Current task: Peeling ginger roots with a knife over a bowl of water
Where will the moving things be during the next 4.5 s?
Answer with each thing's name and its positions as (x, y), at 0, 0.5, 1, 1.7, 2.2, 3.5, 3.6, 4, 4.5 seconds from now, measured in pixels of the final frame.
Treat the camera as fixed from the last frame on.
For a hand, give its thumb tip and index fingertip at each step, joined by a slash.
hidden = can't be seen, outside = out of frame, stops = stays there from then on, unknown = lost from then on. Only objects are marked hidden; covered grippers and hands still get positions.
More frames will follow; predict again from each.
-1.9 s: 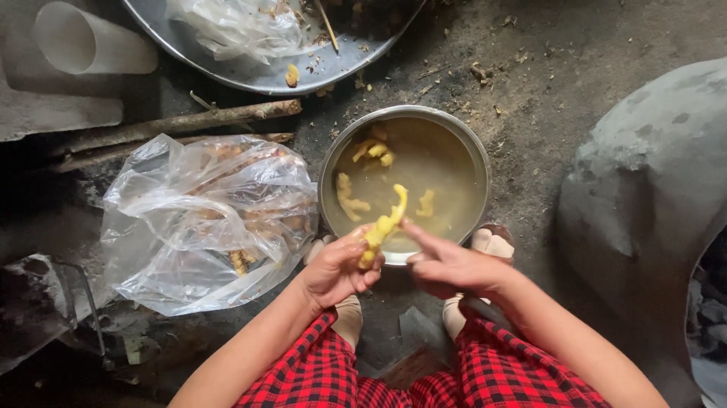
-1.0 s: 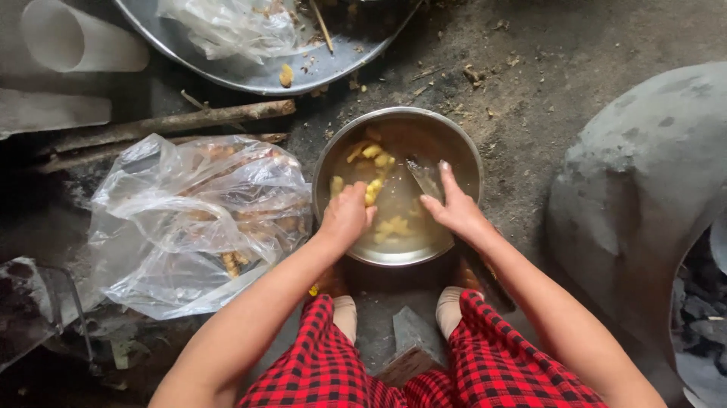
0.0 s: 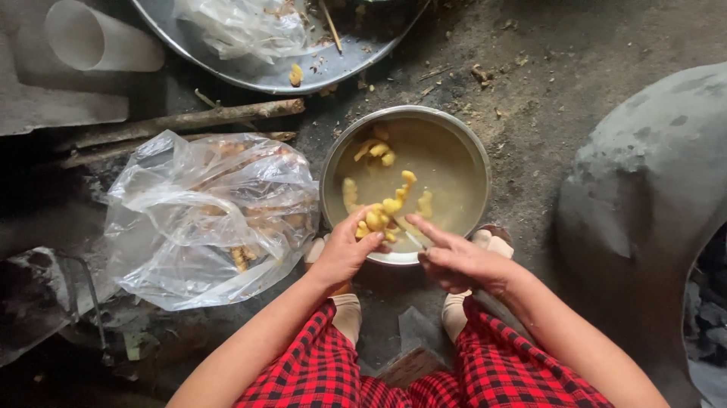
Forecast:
dark-handled knife: (457, 272) (463, 270) (485, 257) (474, 254) (473, 284) (451, 278) (450, 278) (443, 273) (470, 250)
left hand: (386, 233)/(385, 203) (382, 226)/(374, 215) (373, 234)/(360, 210) (379, 241)/(376, 211) (380, 236)/(388, 210) (387, 256)/(389, 215) (388, 255)/(390, 214) (399, 257)/(395, 231) (386, 251)/(370, 198)
right hand: (428, 255)/(409, 218) (436, 238)/(409, 225) (461, 227)/(442, 194) (453, 226)/(433, 198) (429, 251)/(414, 210) (413, 273)/(408, 211) (414, 274)/(409, 212) (404, 262)/(397, 221) (432, 199)/(441, 180)

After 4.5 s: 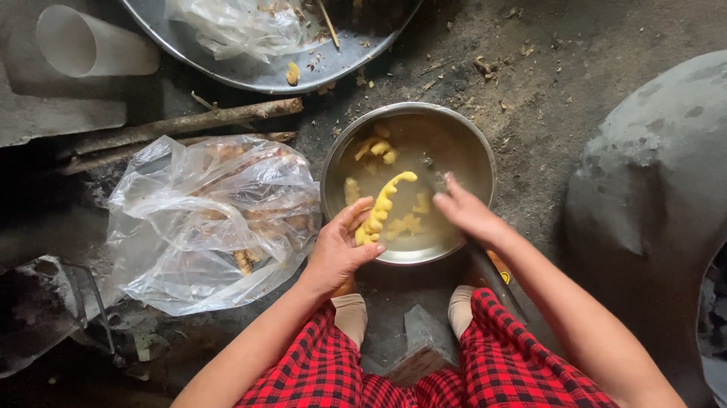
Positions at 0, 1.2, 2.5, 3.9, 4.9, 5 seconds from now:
long knobby peeled ginger root: (381, 206) (392, 219) (389, 238) (402, 213) (403, 217) (399, 221)
dark-handled knife: (475, 247) (460, 286) (475, 284) (462, 274) (482, 267) (491, 250)
left hand: (389, 251)/(372, 198) (389, 255)/(386, 221) (367, 266)/(397, 233) (395, 239)/(385, 225) (395, 245)/(389, 211) (390, 246)/(383, 214)
right hand: (435, 197)/(445, 175) (419, 282)/(406, 220) (435, 253)/(417, 205) (420, 237)/(413, 210) (435, 242)/(420, 220) (462, 213)/(447, 186)

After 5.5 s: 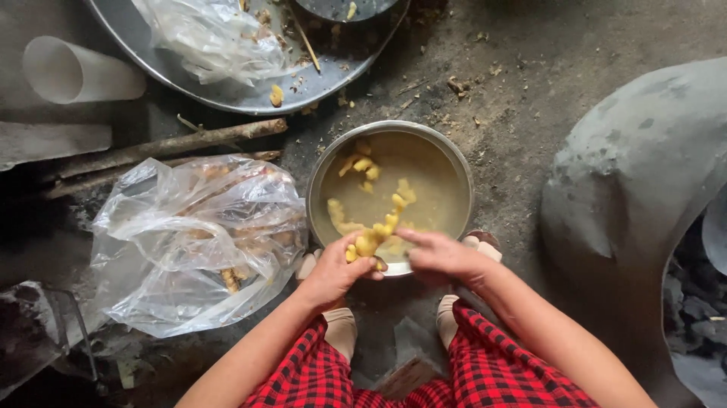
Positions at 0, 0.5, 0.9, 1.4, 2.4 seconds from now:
long knobby peeled ginger root: (379, 231) (373, 240) (372, 245) (356, 229) (367, 235)
dark-handled knife: (457, 281) (455, 286) (450, 278) (482, 267) (473, 273)
left hand: (380, 265)/(381, 238) (374, 266)/(372, 231) (373, 271)/(372, 234) (358, 253)/(353, 223) (350, 240)/(364, 228)
right hand: (416, 245)/(400, 215) (415, 253)/(401, 218) (417, 250)/(405, 211) (440, 214)/(435, 183) (430, 252)/(410, 212)

